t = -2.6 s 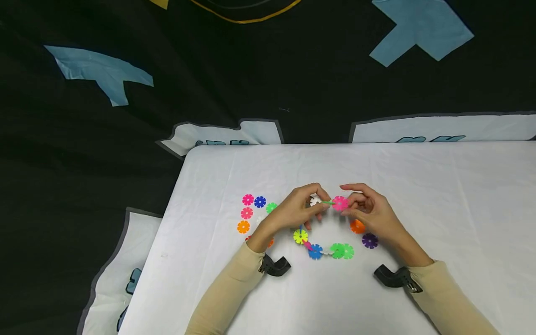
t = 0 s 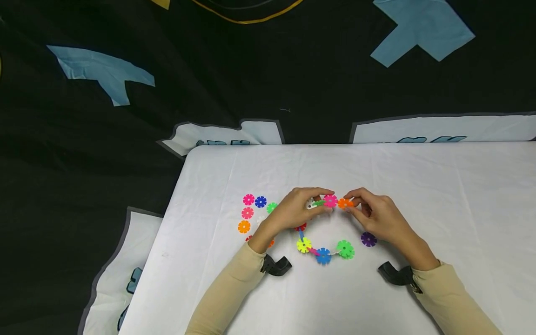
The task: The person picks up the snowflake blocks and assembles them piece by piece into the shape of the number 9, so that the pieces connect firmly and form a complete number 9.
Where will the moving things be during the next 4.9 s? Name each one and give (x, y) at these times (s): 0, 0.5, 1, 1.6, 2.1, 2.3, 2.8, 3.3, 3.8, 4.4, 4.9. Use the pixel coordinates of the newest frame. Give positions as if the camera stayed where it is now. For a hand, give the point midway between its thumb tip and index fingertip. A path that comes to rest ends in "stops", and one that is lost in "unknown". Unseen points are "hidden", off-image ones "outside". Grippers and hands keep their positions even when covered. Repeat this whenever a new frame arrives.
pink snowflake block: (331, 201) (332, 202) (331, 204) (328, 203) (324, 201) (323, 202) (324, 201) (325, 203) (318, 202) (310, 202) (312, 204)
orange snowflake block: (345, 204) (343, 205) (342, 206) (339, 207) (335, 201) (333, 199) (335, 199) (335, 203) (329, 201) (320, 203) (322, 205)
orange snowflake block: hidden hidden hidden (374, 223) (364, 206) (352, 205) (349, 202) (346, 205) (340, 204) (331, 207) (332, 209)
light green snowflake block: (348, 252) (348, 252) (348, 252) (348, 252) (348, 252) (348, 252) (348, 252) (348, 252) (348, 252) (346, 250) (354, 227)
left hand: (325, 202) (326, 204) (327, 206) (324, 206) (324, 201) (324, 202) (325, 203) (327, 207) (321, 207) (313, 208) (314, 210)
right hand: (339, 205) (337, 208) (338, 209) (366, 223) (357, 210) (346, 206) (344, 201) (342, 204) (340, 202) (346, 224) (347, 210)

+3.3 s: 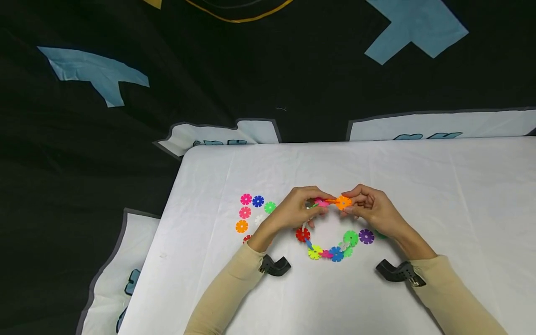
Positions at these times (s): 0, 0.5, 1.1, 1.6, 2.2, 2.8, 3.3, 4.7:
multicolored snowflake block chain: (324, 229) (316, 228) (307, 230) (308, 231) (309, 232) (314, 232) (312, 229) (320, 225)
pink snowflake block: (322, 202) (315, 201) (307, 201) (309, 202) (311, 204) (316, 204) (313, 203) (311, 198)
orange snowflake block: (332, 201) (325, 200) (318, 201) (319, 203) (321, 205) (326, 208) (322, 206) (321, 197)
orange snowflake block: (343, 203) (337, 203) (329, 205) (330, 207) (332, 209) (336, 213) (330, 209) (331, 197)
light green snowflake block: (347, 249) (347, 249) (343, 248) (351, 225) (355, 213) (358, 208) (348, 196) (340, 202)
purple snowflake block: (366, 236) (366, 236) (364, 236) (366, 234) (369, 219) (372, 213) hidden hidden
left hand: (324, 205) (318, 205) (310, 206) (311, 208) (313, 210) (320, 207) (323, 206) (322, 197)
right hand: (339, 203) (337, 200) (344, 222) (345, 209) (349, 209) (352, 209) (343, 196) (336, 208)

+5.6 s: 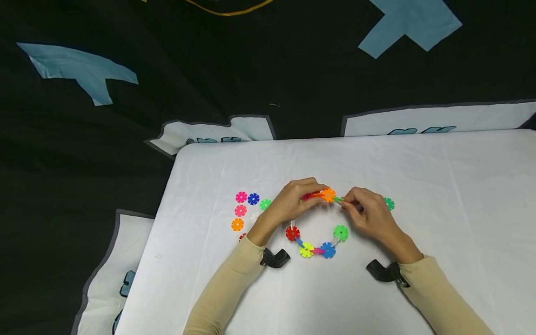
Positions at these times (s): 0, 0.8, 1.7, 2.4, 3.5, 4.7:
multicolored snowflake block chain: (317, 224) (321, 225) (322, 226) (328, 223) stops
pink snowflake block: (307, 196) (309, 197) (307, 198) hidden (311, 212) hidden
orange snowflake block: (328, 195) (329, 195) (325, 197) (325, 193) (318, 194) (315, 197)
light green snowflake block: (338, 199) (339, 200) (336, 200) (336, 193) (333, 195) (325, 197)
purple snowflake block: hidden hidden (363, 199) (348, 194) (344, 196) (336, 198)
right hand: (336, 204) (338, 202) (352, 201) (338, 193) (334, 195) (378, 205)

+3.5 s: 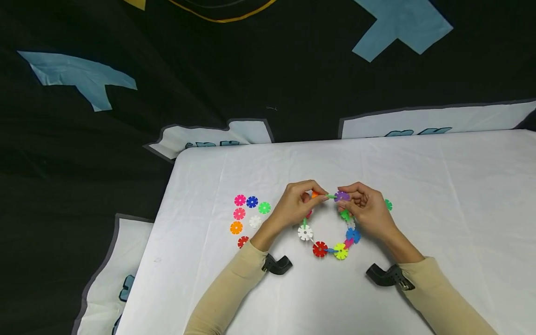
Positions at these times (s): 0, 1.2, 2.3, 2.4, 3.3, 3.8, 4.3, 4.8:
orange snowflake block: (316, 195) (313, 199) (314, 209) (313, 207) (313, 202) (311, 200) stops
light green snowflake block: (330, 196) (323, 199) (321, 206) (321, 204) (321, 198) (321, 196) (320, 196) (314, 195)
purple snowflake block: (342, 197) (333, 199) (330, 207) (329, 205) (332, 196) (332, 194) (330, 194) (323, 192)
dark green snowflake block: (388, 205) (384, 205) (352, 197) (350, 199) (342, 198) (342, 196) (340, 196) (334, 194)
right hand: (332, 197) (376, 206) (349, 204) (347, 205) (337, 205) (336, 203) (333, 202) (338, 214)

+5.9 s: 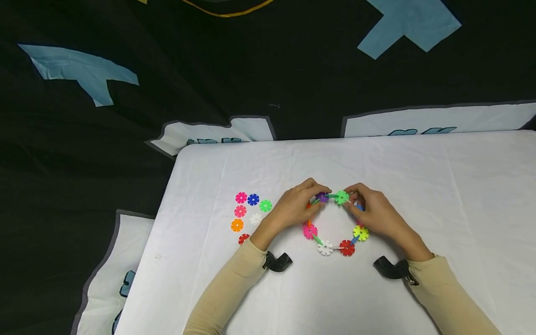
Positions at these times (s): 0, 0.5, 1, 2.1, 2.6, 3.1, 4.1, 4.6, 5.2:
dark green snowflake block: (332, 195) (333, 195) (330, 196) (330, 198) (331, 200) (330, 199) (333, 200) (335, 201) (334, 208)
left hand: (320, 198) (321, 198) (319, 197) (320, 199) (322, 201) (321, 200) (319, 203) (290, 195) (246, 227)
right hand: (338, 198) (337, 198) (336, 201) (335, 201) (335, 203) (334, 203) (335, 203) (338, 204) (335, 214)

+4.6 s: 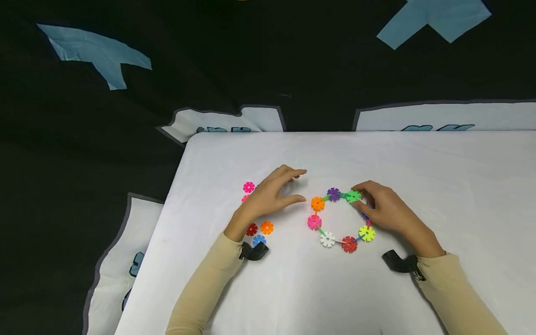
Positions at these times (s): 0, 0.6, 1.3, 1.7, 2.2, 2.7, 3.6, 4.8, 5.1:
multicolored snowflake block chain: (341, 220) (339, 227) (351, 236) (352, 234) (354, 233) (359, 230) (360, 229) (314, 218) (296, 218)
pink snowflake block: (314, 221) (311, 228) (325, 247) (324, 244) (325, 243) (330, 239) (332, 237) (287, 211) hidden
orange snowflake block: (316, 213) (314, 219) (323, 237) (324, 235) (325, 233) (329, 229) (332, 228) hidden hidden
orange snowflake block: (317, 204) (316, 210) (322, 226) (322, 223) (324, 221) (329, 218) (332, 217) (298, 194) (295, 192)
light green snowflake block: (326, 198) (324, 204) (330, 217) (331, 214) (333, 213) (337, 210) (340, 209) (306, 192) (305, 194)
purple snowflake block: (333, 195) (333, 201) (337, 209) (337, 207) (340, 205) (345, 202) (348, 201) (315, 192) (314, 199)
dark green snowflake block: (343, 195) (342, 202) (347, 209) (348, 207) (351, 206) (357, 202) (359, 202) (324, 198) (317, 209)
hot pink snowflake block: (249, 187) (249, 187) (261, 179) (268, 174) (277, 171) (293, 167) (329, 158) stops
dark blue snowflake block: (261, 190) (261, 190) (268, 186) (271, 183) (283, 180) (295, 177) (336, 168) stops
light green snowflake block: (273, 197) (273, 197) (275, 195) (275, 194) (279, 192) (289, 190) (337, 181) stops
coral pink snowflake block: (245, 198) hidden hidden (262, 186) hidden hidden (318, 172) hidden hidden
orange snowflake block: hidden hidden hidden (262, 193) (268, 184) (286, 182) (317, 177) (336, 177) (336, 177)
white snowflake block: (263, 209) (263, 209) (265, 206) (266, 204) (272, 201) hidden hidden hidden hidden
red snowflake block: (251, 229) (251, 229) (251, 229) (251, 226) (267, 210) (283, 203) (307, 193) (328, 191) (328, 191)
orange snowflake block: (267, 227) (267, 227) (280, 209) (287, 199) (289, 199) (302, 199) (342, 197) stops
light blue snowflake block: (259, 240) (260, 239) (272, 220) (278, 209) (281, 209) (298, 204) (331, 194) (343, 198) (344, 199)
left hand: (298, 187) (253, 217) unknown
right hand: (346, 198) (343, 209) (349, 213) (350, 211) (353, 209) (357, 207) (360, 205) (340, 195) (338, 199)

